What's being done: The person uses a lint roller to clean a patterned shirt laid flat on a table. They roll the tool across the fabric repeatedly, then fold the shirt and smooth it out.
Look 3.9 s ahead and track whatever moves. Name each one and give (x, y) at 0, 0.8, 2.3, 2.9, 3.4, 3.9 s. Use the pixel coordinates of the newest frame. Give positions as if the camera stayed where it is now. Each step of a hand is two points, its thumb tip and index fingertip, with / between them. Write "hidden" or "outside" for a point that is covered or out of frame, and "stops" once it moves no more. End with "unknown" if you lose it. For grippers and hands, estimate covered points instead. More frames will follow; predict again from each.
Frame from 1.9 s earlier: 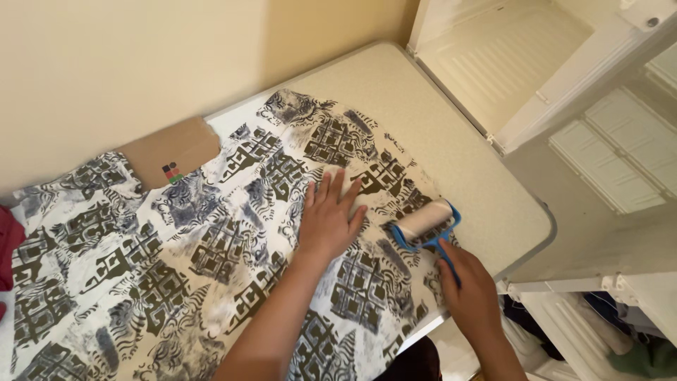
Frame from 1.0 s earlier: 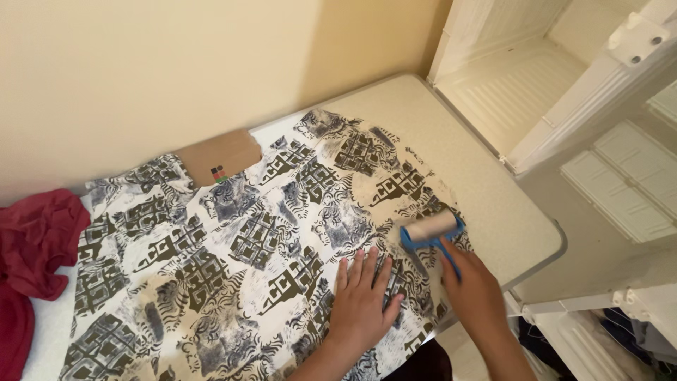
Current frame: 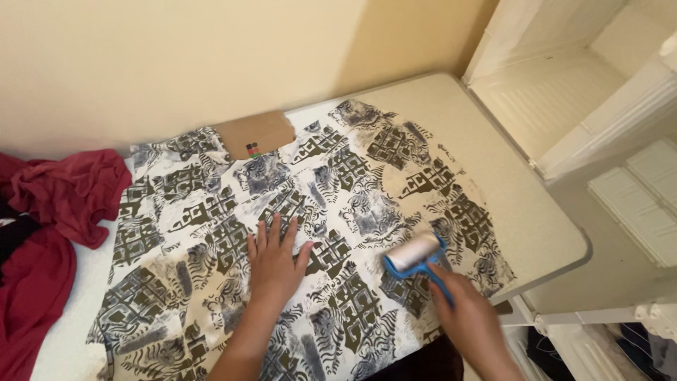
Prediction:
blue lint roller: (419, 262) (442, 286) (439, 297) (397, 252) (354, 269) (322, 242)
left hand: (309, 243)/(294, 218) (299, 238)/(288, 214) (298, 238)/(286, 215) (291, 237)/(280, 215) (173, 283)/(143, 269) (159, 244)/(133, 229)
right hand: (434, 291)/(433, 267) (457, 303)/(454, 282) (449, 303)/(448, 288) (411, 261)/(410, 254) (375, 290)/(375, 261) (341, 261)/(339, 237)

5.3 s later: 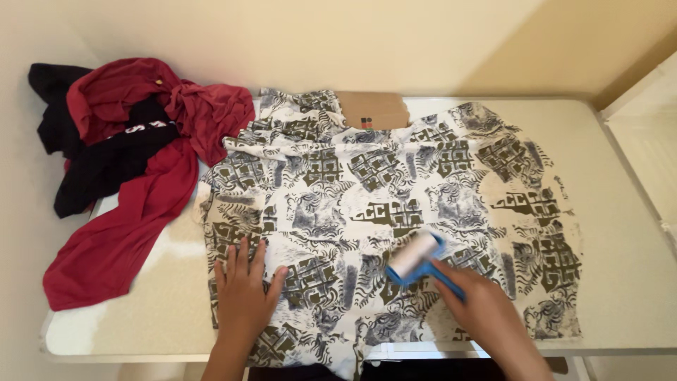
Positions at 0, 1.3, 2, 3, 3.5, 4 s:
blue lint roller: (422, 266) (452, 257) (469, 278) (403, 281) (421, 292) (302, 269)
left hand: (282, 269)/(260, 241) (407, 349)/(393, 296) (404, 348)/(387, 286) (295, 267)/(285, 254) (250, 270)/(225, 251) (213, 295)/(199, 280)
right hand: (439, 287)/(435, 261) (465, 277)/(471, 258) (485, 297)/(486, 274) (423, 300)/(410, 270) (442, 308)/(429, 281) (321, 281)/(311, 259)

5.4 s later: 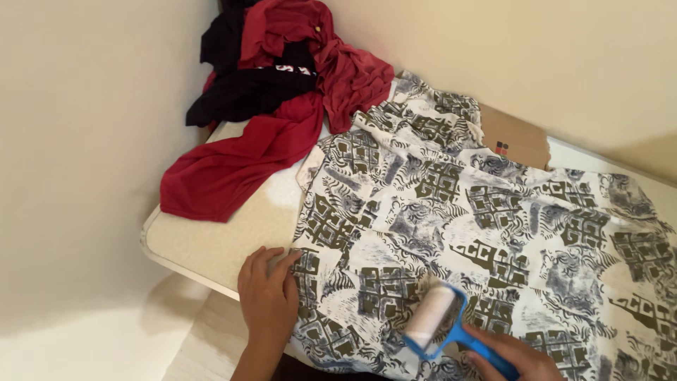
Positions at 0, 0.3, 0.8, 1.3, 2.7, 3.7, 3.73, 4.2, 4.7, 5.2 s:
blue lint roller: (447, 328) (393, 271) (396, 279) (380, 244) (461, 288) outside outside outside outside outside
left hand: (289, 274)/(296, 254) (288, 272)/(289, 252) (302, 273)/(301, 245) (318, 271)/(301, 242) (351, 276)/(351, 248) (490, 330)/(491, 305) (490, 330)/(491, 304) (532, 362)/(526, 328) (538, 368)/(536, 333) (542, 370)/(540, 335)
right hand: (470, 359)/(468, 325) (407, 295)/(400, 266) (407, 300)/(403, 272) (391, 267)/(390, 245) (438, 308)/(429, 286) outside/(581, 372) outside outside outside outside

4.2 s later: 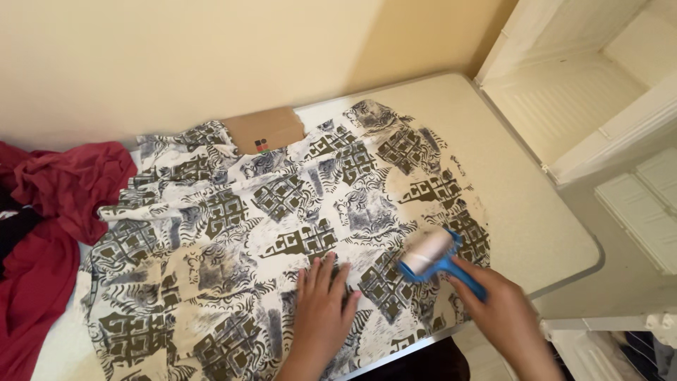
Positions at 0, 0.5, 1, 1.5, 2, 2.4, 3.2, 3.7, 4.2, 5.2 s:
blue lint roller: (438, 261) (458, 270) (471, 241) (500, 294) (530, 215) (520, 210) (476, 252) stops
white and olive patterned shirt: (296, 243) (296, 243) (296, 243) (296, 243) (296, 243) (296, 243) (296, 243) (304, 237) stops
left hand: (358, 292)/(346, 265) (364, 292)/(352, 264) (367, 292)/(355, 263) (366, 290)/(355, 262) (361, 291)/(350, 263) (362, 292)/(350, 264) (210, 351)/(206, 330) outside (163, 364)/(130, 347) (193, 306)/(187, 289)
right hand: (452, 281)/(458, 262) (467, 301)/(470, 276) (466, 267)/(474, 248) (505, 327)/(512, 303) (513, 240)/(531, 227) (508, 235)/(528, 222) outside/(263, 361) outside (262, 315)/(258, 301) outside/(243, 365)

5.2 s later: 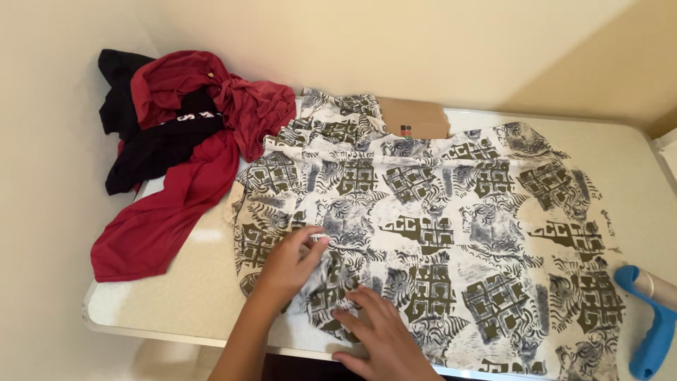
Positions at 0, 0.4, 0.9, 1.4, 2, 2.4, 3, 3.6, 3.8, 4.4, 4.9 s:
white and olive patterned shirt: (420, 235) (417, 234) (417, 235) (418, 235) (416, 239) (414, 236) (406, 231) (402, 216) (402, 210) (404, 191) (406, 197)
left hand: (327, 243)/(322, 230) (295, 293)/(300, 244) (283, 257)/(292, 241) (327, 252)/(325, 221) (316, 230)/(310, 221) (317, 328)/(301, 265) (278, 259)/(281, 253) (316, 267)/(300, 227) (303, 248)/(299, 226) (324, 210)/(315, 182) (319, 217)/(313, 190)
right hand: (335, 358)/(339, 313) (350, 335)/(350, 326) (381, 328)/(374, 320) (395, 304)/(399, 269) (396, 297)/(398, 275) (448, 376)/(459, 327) (520, 362)/(512, 343) (489, 282)/(491, 270) (493, 271)/(493, 260) (474, 224)/(487, 210) (483, 233)/(482, 223)

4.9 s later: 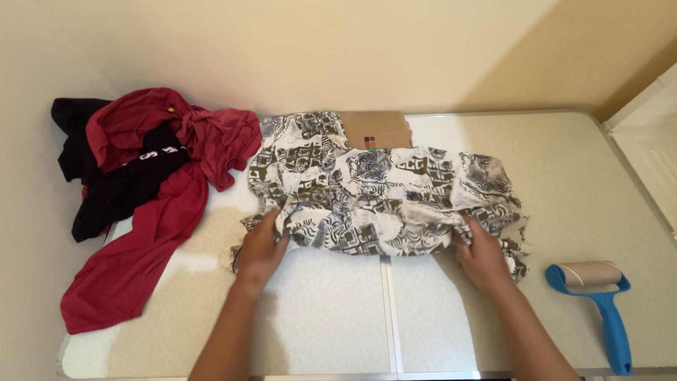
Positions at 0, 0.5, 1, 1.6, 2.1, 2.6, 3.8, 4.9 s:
white and olive patterned shirt: (379, 201) (369, 290) (367, 278) (373, 300) (368, 288) (365, 301) (370, 257) (370, 253)
left hand: (288, 237)/(279, 210) (259, 269)/(260, 258) (283, 236)/(268, 204) (268, 257)/(266, 245) (285, 215)/(276, 197) (285, 257)/(282, 239) (306, 181)/(286, 164) (326, 174)/(310, 157)
right hand: (456, 235)/(455, 224) (477, 248)/(475, 258) (450, 242)/(456, 237) (463, 261)/(464, 260) (460, 252)/(457, 240) (463, 274)/(461, 269) (438, 193)/(461, 175) (460, 189)/(472, 170)

